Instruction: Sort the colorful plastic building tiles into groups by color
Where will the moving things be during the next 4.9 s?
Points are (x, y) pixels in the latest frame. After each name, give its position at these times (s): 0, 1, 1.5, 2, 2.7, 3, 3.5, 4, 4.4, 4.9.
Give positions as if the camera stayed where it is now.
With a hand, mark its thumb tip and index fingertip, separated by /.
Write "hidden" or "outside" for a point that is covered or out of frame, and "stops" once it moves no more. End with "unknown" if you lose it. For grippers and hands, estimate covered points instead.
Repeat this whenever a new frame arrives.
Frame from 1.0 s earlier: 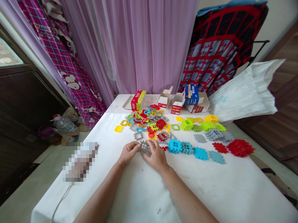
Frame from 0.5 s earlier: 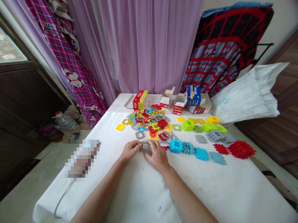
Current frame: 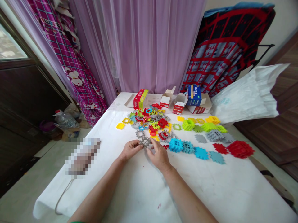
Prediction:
gray window tile: (146, 142) (224, 130) (219, 132) (216, 133) hidden hidden hidden hidden hidden hidden
gray open-frame tile: (140, 134) (140, 134) (140, 134) (140, 134) (140, 134) (140, 134) (140, 136) (141, 143) (147, 144) (220, 129)
left hand: (144, 146)/(143, 148) (143, 144)/(143, 145) (144, 144)/(143, 146) (143, 144)/(142, 146) (136, 137)/(137, 141) (129, 134)/(133, 140) (133, 134)/(134, 133) (139, 140)/(138, 142) (139, 139)/(141, 142) (139, 138)/(141, 141)
right hand: (150, 148)/(149, 138) (227, 136)/(222, 127) (226, 137)/(214, 126) (223, 136)/(215, 125) (184, 129)/(179, 126) (141, 136)/(144, 133) (141, 141)/(143, 134) (143, 149)/(142, 136) (151, 150)/(148, 140) (221, 135)/(214, 124)

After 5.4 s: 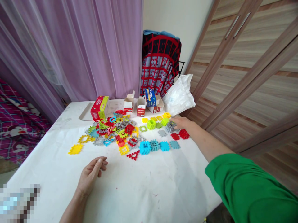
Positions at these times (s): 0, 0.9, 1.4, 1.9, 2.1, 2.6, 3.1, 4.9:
gray window tile: (99, 141) (99, 141) (99, 141) (99, 141) (99, 141) (97, 142) (116, 161) (172, 124)
left hand: (103, 159)/(107, 159) (101, 159)/(103, 159) (99, 159)/(100, 160) (100, 161)/(102, 161) (98, 157)/(99, 152) (99, 144)/(99, 143) (110, 155)/(112, 159) (123, 164)/(124, 165)
right hand: (175, 128)/(169, 122) (130, 151)/(125, 148) (120, 167)/(115, 167) (121, 166)/(115, 168) (121, 166)/(115, 168) (121, 167)/(116, 169) (120, 170)/(117, 152) (175, 128)/(170, 121)

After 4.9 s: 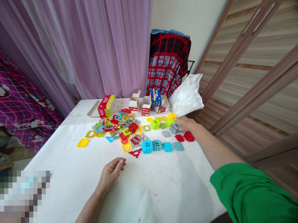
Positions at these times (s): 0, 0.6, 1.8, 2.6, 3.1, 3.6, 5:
gray open-frame tile: (116, 134) (116, 134) (124, 149) (154, 147) (178, 124) hidden hidden
left hand: (125, 161)/(126, 162) (121, 155)/(122, 155) (117, 149)/(119, 150) (128, 155)/(129, 156) (121, 157)/(123, 155) stops
right hand: (180, 129)/(175, 121) (151, 142)/(145, 137) (133, 160)/(133, 146) (158, 150)/(154, 139) (183, 128)/(178, 121) unknown

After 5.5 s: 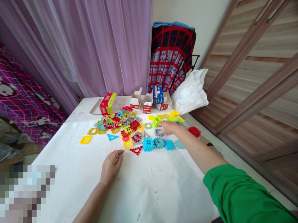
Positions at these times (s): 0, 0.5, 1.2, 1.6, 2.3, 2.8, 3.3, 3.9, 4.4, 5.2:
solid gray tile: (159, 132) hidden hidden (168, 131) stops
gray cutout tile stack: (159, 131) (159, 131) (168, 130) (177, 126) (173, 123) (157, 130) stops
right hand: (160, 132)/(157, 126) (161, 136)/(156, 130) (171, 134)/(164, 127) (183, 129)/(175, 122) (173, 129)/(168, 120) (159, 135)/(155, 128) (172, 126)/(167, 124) (170, 134)/(163, 127) (182, 127)/(176, 121) (181, 128)/(173, 123)

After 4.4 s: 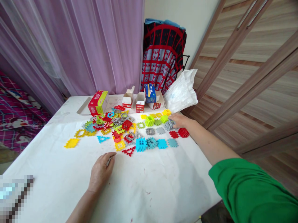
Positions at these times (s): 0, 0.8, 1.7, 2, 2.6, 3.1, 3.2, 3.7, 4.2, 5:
gray open-frame tile: (129, 138) (129, 138) (129, 138) (129, 138) (129, 138) (130, 137) (128, 137) (117, 150) (128, 142) (150, 130)
left hand: (114, 157)/(116, 155) (114, 157)/(116, 155) (113, 157)/(116, 155) (112, 158)/(116, 155) (109, 154)/(113, 151) (132, 143)/(132, 141) (130, 142)/(129, 141) (114, 143)/(115, 149) (111, 145)/(116, 149) (114, 146)/(116, 148)
right hand: (174, 126)/(168, 120) (173, 127)/(165, 123) (169, 126)/(162, 126) (133, 154)/(125, 157) (123, 166)/(115, 170) (126, 166)/(119, 170) (126, 166)/(119, 170) (127, 156)/(119, 153) (132, 146)/(124, 137) (154, 134)/(147, 128)

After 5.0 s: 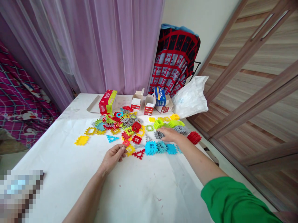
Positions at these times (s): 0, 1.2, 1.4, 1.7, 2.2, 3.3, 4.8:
left hand: (126, 147)/(126, 149) (126, 148)/(126, 149) (126, 148)/(126, 149) (121, 148)/(122, 148) (106, 153)/(108, 151) (105, 139)/(105, 136) (111, 119)/(107, 116)
right hand: (163, 138)/(156, 131) (165, 136)/(157, 129) (164, 134)/(160, 133) (137, 167)/(131, 169) (129, 167)/(123, 169) (130, 168)/(125, 170) (127, 113)/(132, 111)

